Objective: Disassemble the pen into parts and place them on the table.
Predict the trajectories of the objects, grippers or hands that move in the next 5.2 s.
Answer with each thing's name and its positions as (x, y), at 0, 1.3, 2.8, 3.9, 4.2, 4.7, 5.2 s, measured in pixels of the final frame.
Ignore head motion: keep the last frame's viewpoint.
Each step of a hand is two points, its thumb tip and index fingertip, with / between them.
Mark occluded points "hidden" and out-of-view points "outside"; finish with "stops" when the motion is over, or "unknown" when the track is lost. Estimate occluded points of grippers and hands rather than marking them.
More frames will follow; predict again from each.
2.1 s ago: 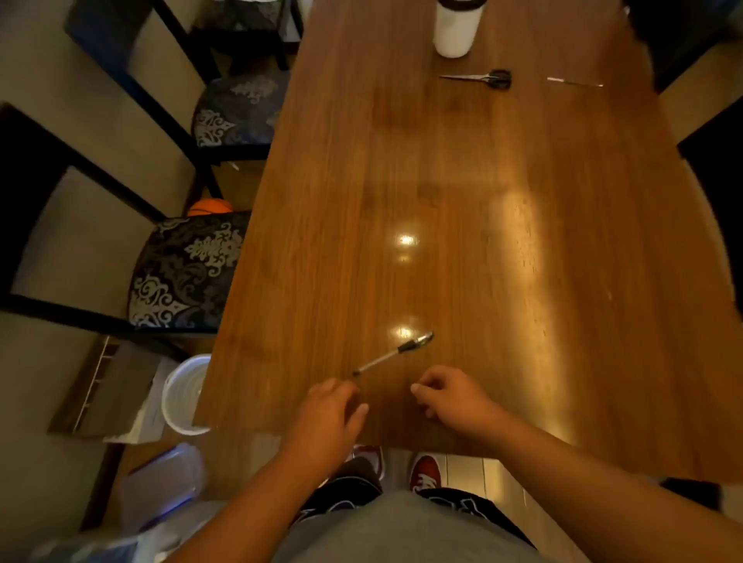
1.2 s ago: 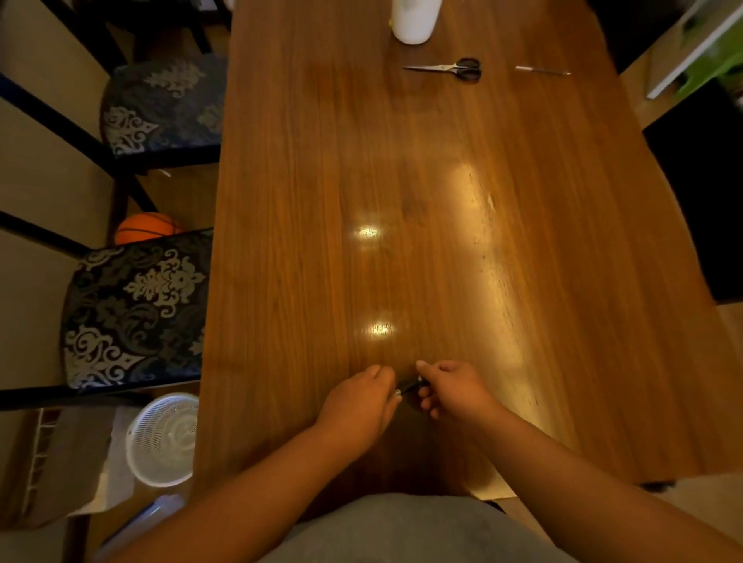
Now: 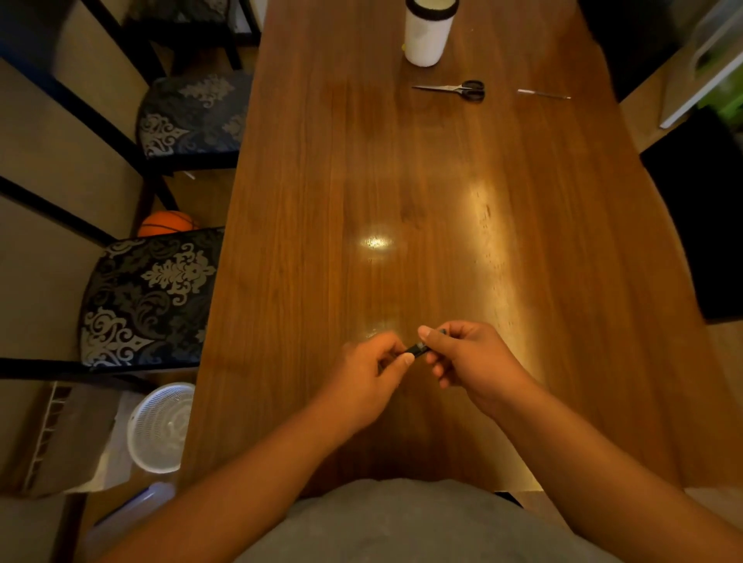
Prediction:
clear pen barrel with black grip: (405, 354) (471, 379) (420, 372) (424, 347) (428, 346) (425, 347) (431, 344)
pen cap with black clip: hidden (501, 357) hidden (467, 369) stops
small pen tip cone: hidden hidden (442, 348) (452, 324) (451, 322) (448, 330) (454, 319)
left hand: (409, 355)/(407, 364) (466, 373)/(476, 385) (422, 371)/(421, 372) (433, 352)/(433, 354) (433, 346)/(436, 349) (425, 345)/(432, 354) (429, 340)/(435, 350)
right hand: (418, 329)/(427, 347) (480, 345)/(498, 366) (436, 355)/(432, 363) (441, 324)/(447, 334) (445, 323)/(440, 325) (442, 331)/(444, 330) (444, 323)/(442, 329)

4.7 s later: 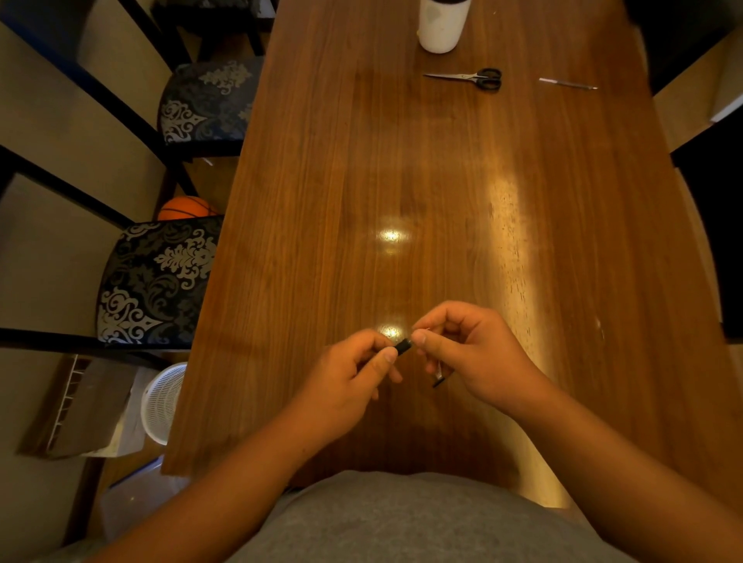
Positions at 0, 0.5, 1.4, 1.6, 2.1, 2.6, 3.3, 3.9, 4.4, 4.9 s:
clear pen barrel with black grip: (390, 353) (397, 350) (389, 353) (379, 359) (366, 373) (372, 370) (404, 378) (387, 390) (369, 389) (361, 391)
pale empty pen refill: hidden hidden hidden hidden hidden hidden (426, 361) (427, 355) (419, 352) (420, 376)
small pen tip cone: (417, 337) (424, 326) (435, 309) (437, 338) (436, 347) (435, 354) stops
left hand: (393, 350)/(400, 360) (399, 345)/(404, 355) (398, 356)/(397, 358) (387, 362)/(385, 364) (373, 377)/(372, 380) (378, 373)/(378, 377) (409, 382)/(411, 381) (394, 394)/(394, 394) (372, 394)/(374, 396) (366, 394)/(369, 396)
right hand: (412, 336)/(413, 335) (414, 328)/(413, 335) (438, 312)/(432, 305) (438, 341)/(430, 332) (436, 357)/(439, 357) (440, 361)/(444, 348) (426, 368)/(420, 367) (450, 331)/(446, 336) (433, 321)/(432, 316) (410, 339)/(414, 331)

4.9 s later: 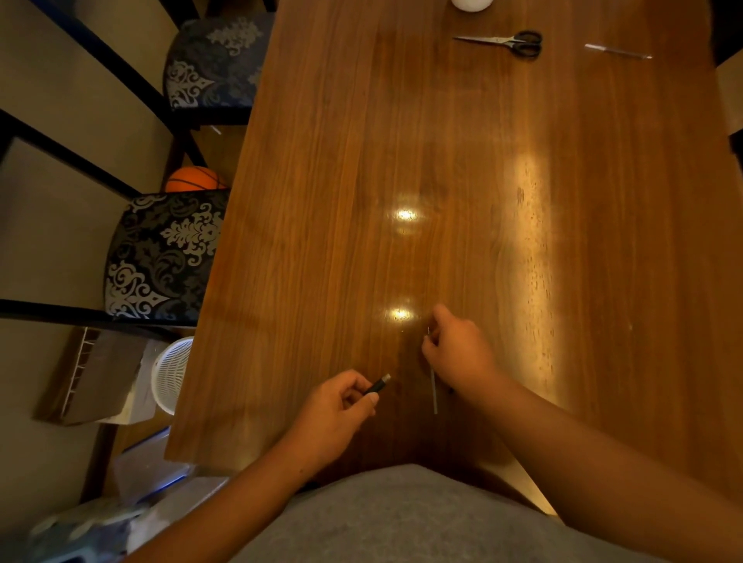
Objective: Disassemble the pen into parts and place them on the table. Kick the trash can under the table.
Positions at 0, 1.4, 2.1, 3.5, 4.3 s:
clear pen barrel with black grip: (370, 391) (390, 370) (399, 363) hidden hidden
left hand: (376, 394)/(379, 397) (397, 360)/(387, 374) (409, 353)/(393, 364) outside outside
right hand: (425, 335)/(429, 327) (496, 419)/(507, 367) (496, 419)/(510, 371) outside outside

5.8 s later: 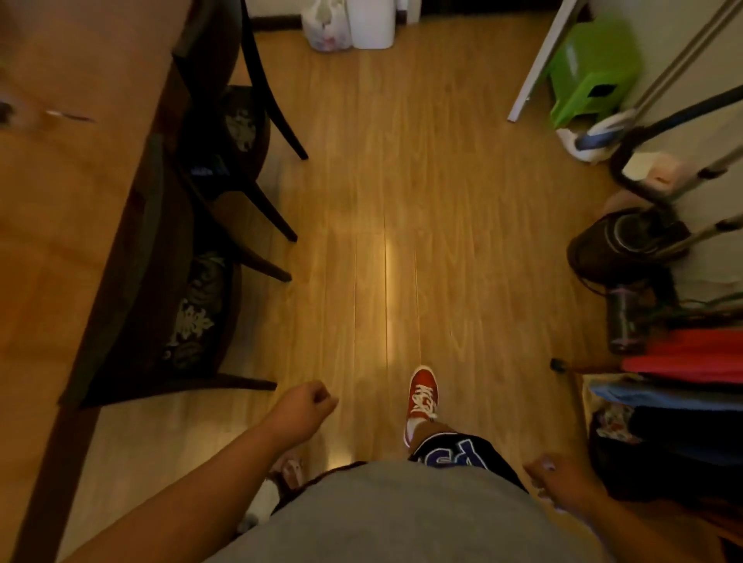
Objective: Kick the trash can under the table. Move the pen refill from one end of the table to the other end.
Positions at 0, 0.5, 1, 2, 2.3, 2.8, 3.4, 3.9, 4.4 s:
pen refill with dark ink: (70, 116) (70, 116) (70, 116) (70, 116) (70, 116) (73, 113) (86, 103) (102, 61) (194, 34)
left hand: (336, 398)/(330, 408) (297, 335)/(292, 344) (262, 192)/(259, 198) (112, 63)/(87, 87) (95, 113)/(54, 147) (95, 133)/(63, 156) (94, 127)/(71, 154) (130, 111)/(103, 129) (257, 127)/(261, 139)
right hand: (531, 471)/(540, 484) (452, 229)/(456, 236) (430, 148)/(436, 156) outside/(119, 2) (79, 78)/(84, 80) (77, 105)/(67, 121) (78, 91)/(81, 98) (101, 56)/(102, 66) (198, 27)/(198, 31)

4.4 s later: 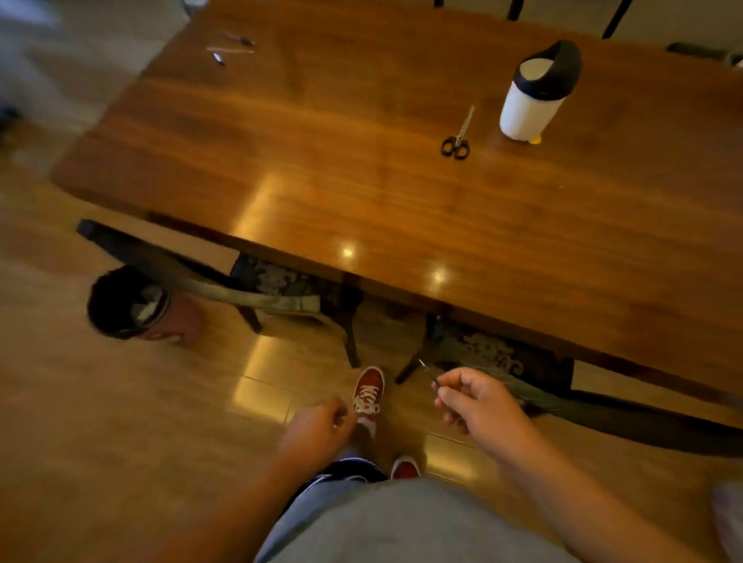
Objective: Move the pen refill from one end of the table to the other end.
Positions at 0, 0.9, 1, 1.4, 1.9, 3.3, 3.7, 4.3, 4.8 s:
pen refill with dark ink: (434, 378) (22, 466) (20, 448) (12, 357) outside outside outside (38, 62) (107, 1)
left hand: (357, 416)/(350, 414) outside outside outside outside outside outside outside (52, 1)/(43, 0)
right hand: (441, 388)/(427, 388) (24, 473)/(17, 478) (23, 454)/(15, 460) (13, 359)/(9, 364) outside outside outside (32, 65)/(26, 63) (102, 2)/(100, 3)

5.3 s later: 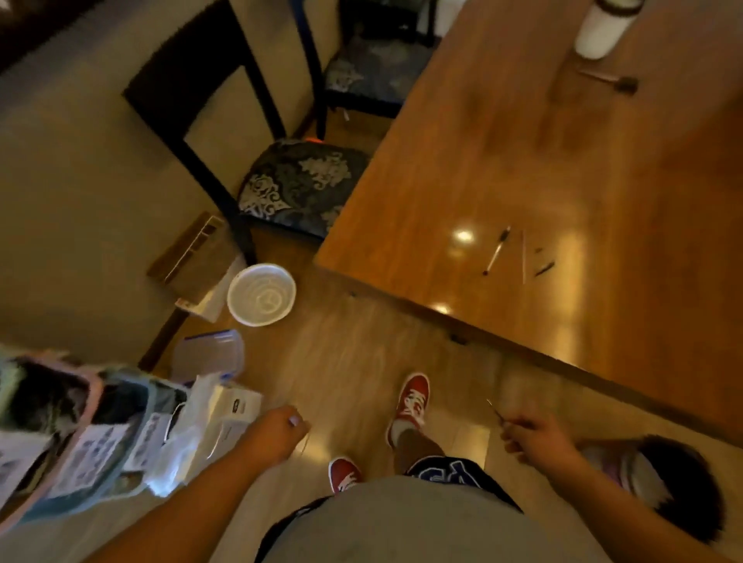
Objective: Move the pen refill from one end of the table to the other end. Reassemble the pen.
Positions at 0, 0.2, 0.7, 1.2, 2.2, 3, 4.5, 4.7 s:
clear pen barrel with black grip: (497, 251) (497, 251) (497, 251) (496, 246) (495, 203) (493, 202) (499, 190) (499, 193)
pen refill with dark ink: (502, 419) (515, 376) (540, 266) (569, 262) (560, 160) (542, 165) (527, 169) (525, 176)
left hand: (307, 424)/(299, 436) (366, 361)/(363, 364) (489, 254)/(478, 255) (494, 250)/(487, 248) (494, 213)/(499, 209) (486, 210)/(497, 205) (494, 196)/(507, 188) (493, 199)/(506, 190)
right hand: (509, 429)/(501, 432) (518, 384)/(511, 386) (543, 258)/(545, 256) (571, 252)/(570, 249) (572, 151)/(580, 145) (549, 160)/(560, 145) (523, 170)/(518, 175) (508, 196)/(509, 188)

